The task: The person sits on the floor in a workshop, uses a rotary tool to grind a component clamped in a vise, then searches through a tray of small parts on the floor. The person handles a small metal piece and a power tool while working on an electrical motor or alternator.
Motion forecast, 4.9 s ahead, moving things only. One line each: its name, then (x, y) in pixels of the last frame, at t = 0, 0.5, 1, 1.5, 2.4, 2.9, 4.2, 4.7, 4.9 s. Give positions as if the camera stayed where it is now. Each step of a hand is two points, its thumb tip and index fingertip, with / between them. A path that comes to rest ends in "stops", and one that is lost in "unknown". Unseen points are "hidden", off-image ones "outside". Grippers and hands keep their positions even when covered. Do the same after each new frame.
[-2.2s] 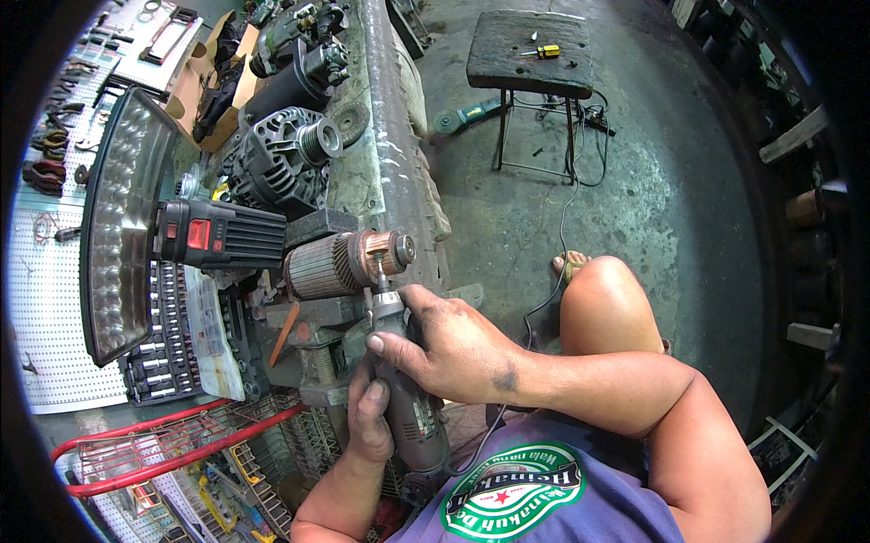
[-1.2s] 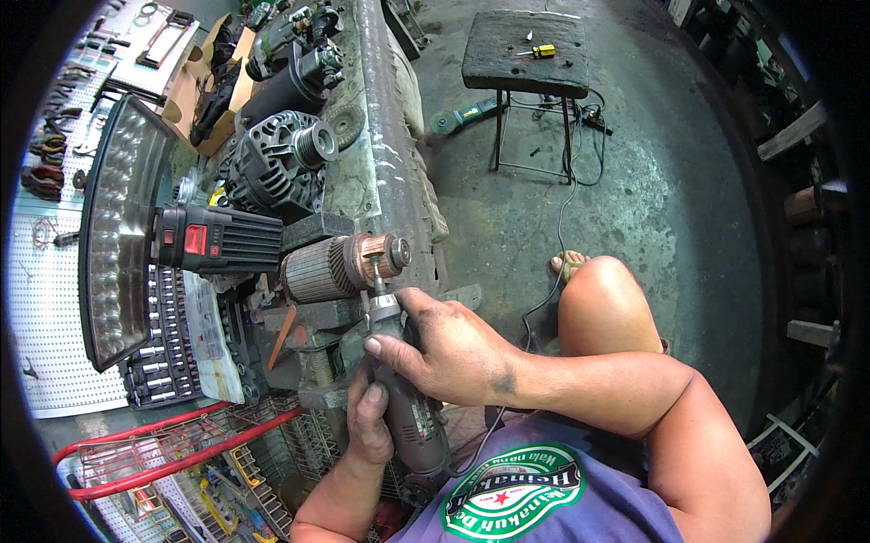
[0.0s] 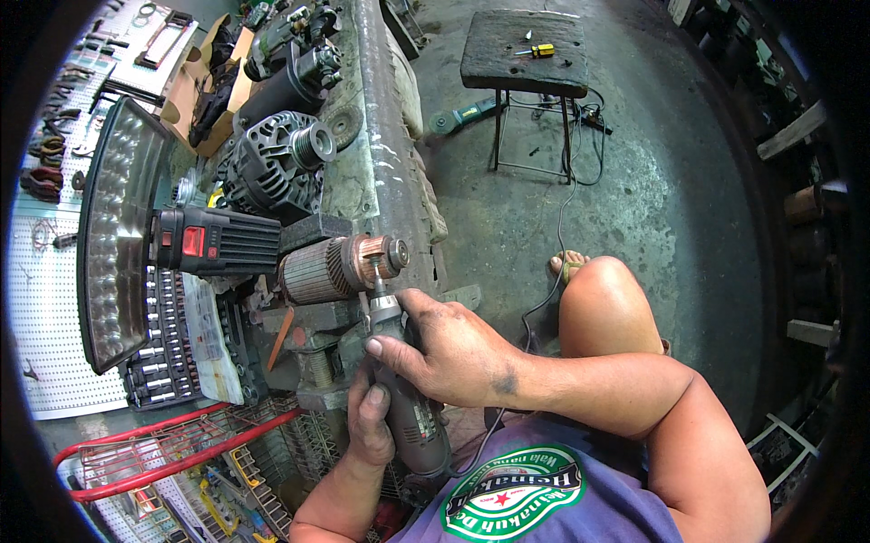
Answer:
left hand: (375, 386)/(394, 340) (377, 386)/(397, 341) (372, 385)/(393, 342) (370, 384)/(393, 344) (372, 386)/(398, 345) (374, 386)/(394, 343) (400, 389)/(415, 331) (396, 384)/(409, 325) (395, 384)/(408, 326)
right hand: (377, 346)/(399, 317) (379, 345)/(399, 316) (375, 347)/(397, 318) (373, 345)/(394, 318) (375, 346)/(396, 318) (376, 348)/(397, 318) (392, 342)/(406, 319) stops

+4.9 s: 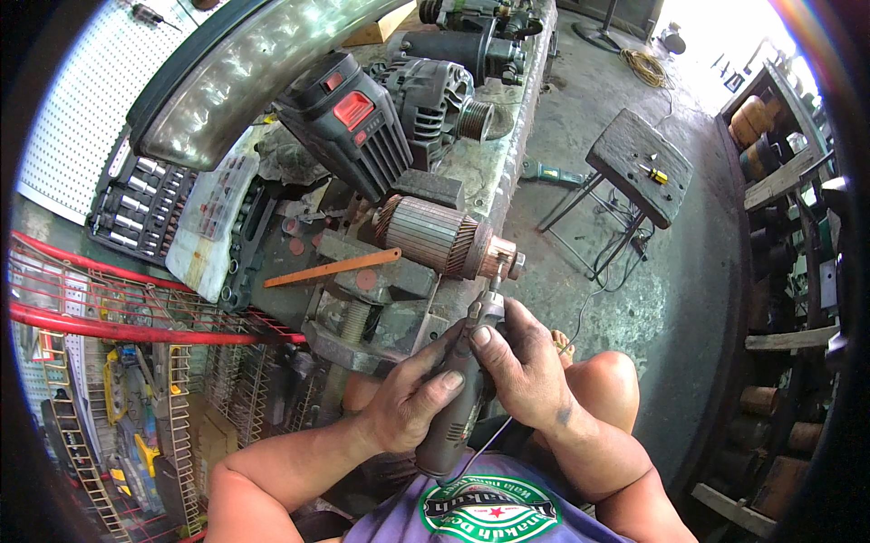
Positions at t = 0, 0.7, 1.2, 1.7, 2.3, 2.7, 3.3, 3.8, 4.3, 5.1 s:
grey rotary tool: (462, 384) (475, 386) (491, 394) (498, 393) (575, 271) (573, 289) (549, 296) (553, 289) (563, 341) (533, 458)
left hand: (458, 377)/(467, 327) (473, 404)/(472, 325) (492, 412)/(486, 336) (493, 425)/(471, 331) (501, 358)/(460, 269) (531, 405)/(531, 372) (383, 385)/(368, 357) (380, 394)/(354, 366) (397, 377)/(377, 344) (482, 418)/(502, 384)
right hand: (471, 331)/(476, 317) (483, 356)/(489, 326) (507, 363)/(504, 332) (506, 386)/(502, 322) (576, 250)/(565, 245) (574, 266)/(565, 263) (550, 270)/(543, 267) (552, 266)/(541, 265) (565, 363)/(543, 333) (515, 456)/(502, 449)

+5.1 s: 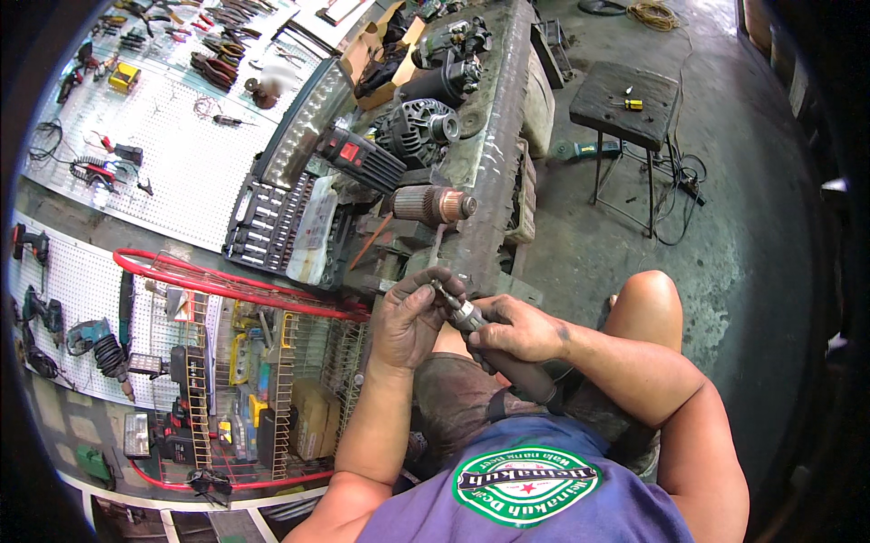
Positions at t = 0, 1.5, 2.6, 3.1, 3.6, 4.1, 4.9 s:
grey rotary tool: (500, 353) (491, 351) (489, 351) (474, 330) (543, 363) (638, 407) (691, 403)
left hand: (423, 289)/(441, 271) (420, 285)/(439, 270) (415, 297)/(439, 275) (503, 361)/(466, 297) (534, 383)/(547, 322) (607, 419)/(664, 378) (664, 410)/(721, 392)
right hand: (471, 339)/(474, 342) (469, 334)/(463, 340) (471, 346)/(459, 344) (469, 357)/(467, 305) (622, 348)/(619, 333) (714, 443)/(715, 439) outside/(692, 542)

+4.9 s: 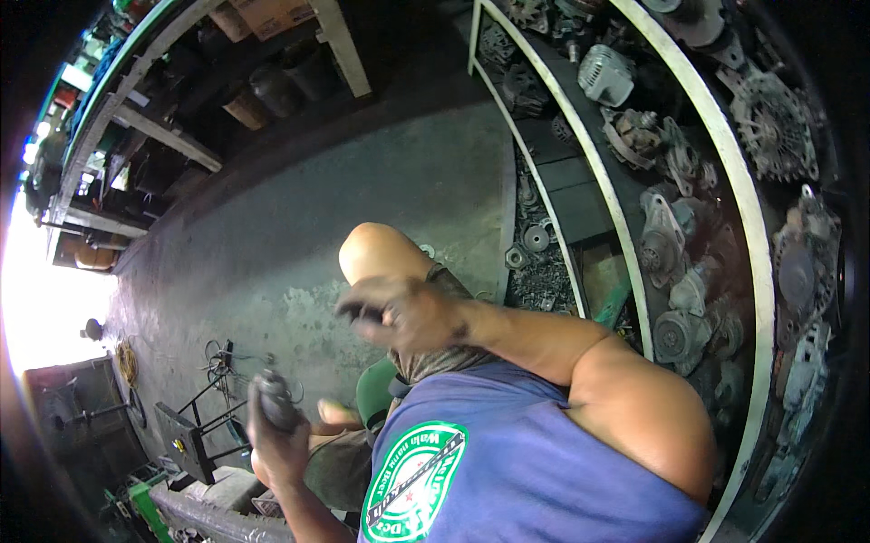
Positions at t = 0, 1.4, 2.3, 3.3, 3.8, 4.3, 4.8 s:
black metal parts tray: (536, 251) (536, 251) (519, 233) (467, 209) (459, 200) stops
left hand: (292, 420)/(254, 381) (166, 436)/(156, 444) (303, 259)/(317, 259) (318, 260)/(304, 274) (305, 266)/(300, 278) (309, 261)/(298, 275) (316, 264)/(298, 278)
right hand: (359, 324)/(343, 305) (519, 301)/(527, 283) (510, 171)/(521, 169) (428, 247)/(431, 242) (461, 194)/(465, 183) (459, 214)/(463, 201) (470, 241)/(471, 231)

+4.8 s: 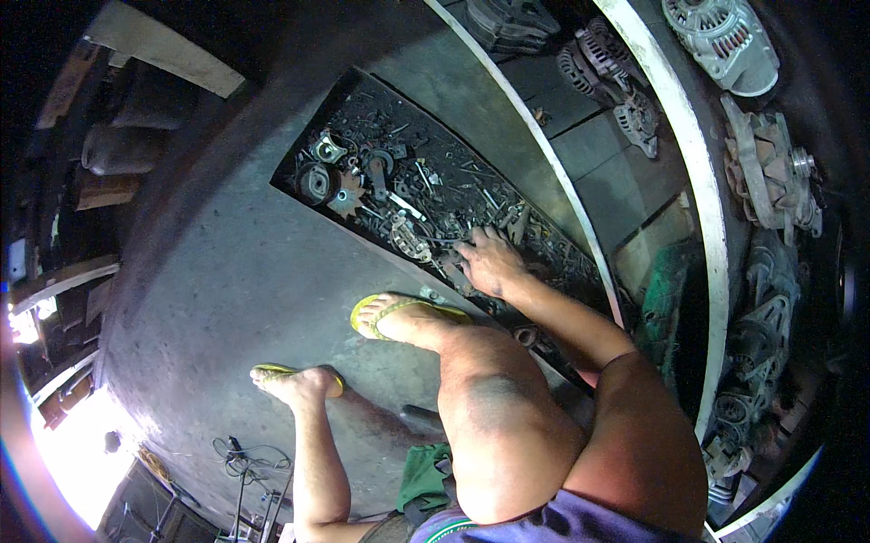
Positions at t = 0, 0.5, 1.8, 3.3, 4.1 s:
curved silver alternator plate: (411, 240) (411, 240) (459, 263) (451, 253) (451, 253)
right hand: (464, 265)/(460, 246) (469, 287)/(461, 251) (464, 250)/(475, 237) (483, 206)/(491, 195) (451, 204)/(449, 172)

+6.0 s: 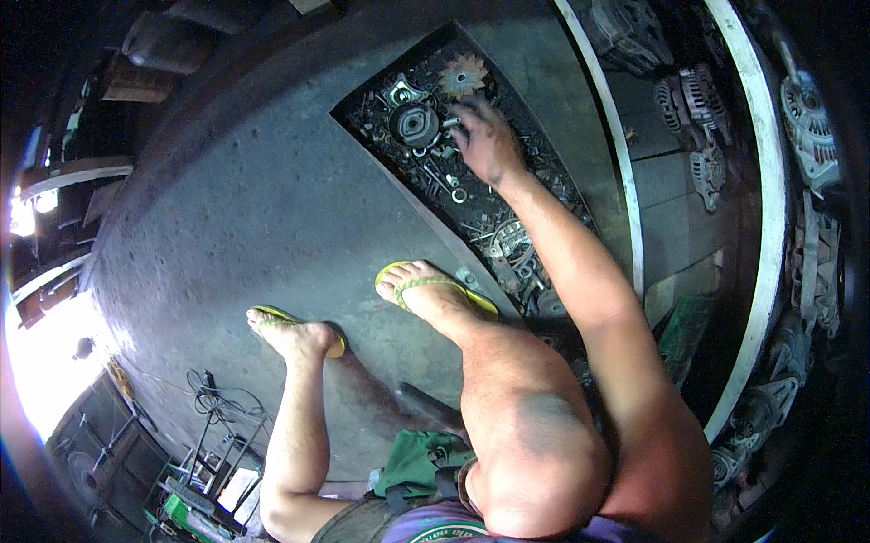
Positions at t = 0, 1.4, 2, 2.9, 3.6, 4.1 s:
dark round pulley: (415, 124) (484, 129) (520, 135) stops
right hand: (453, 131)/(452, 103) (459, 181)/(443, 164) (451, 188)/(429, 174) (506, 235)/(506, 223) (514, 251)/(519, 242) (520, 250)/(524, 243)

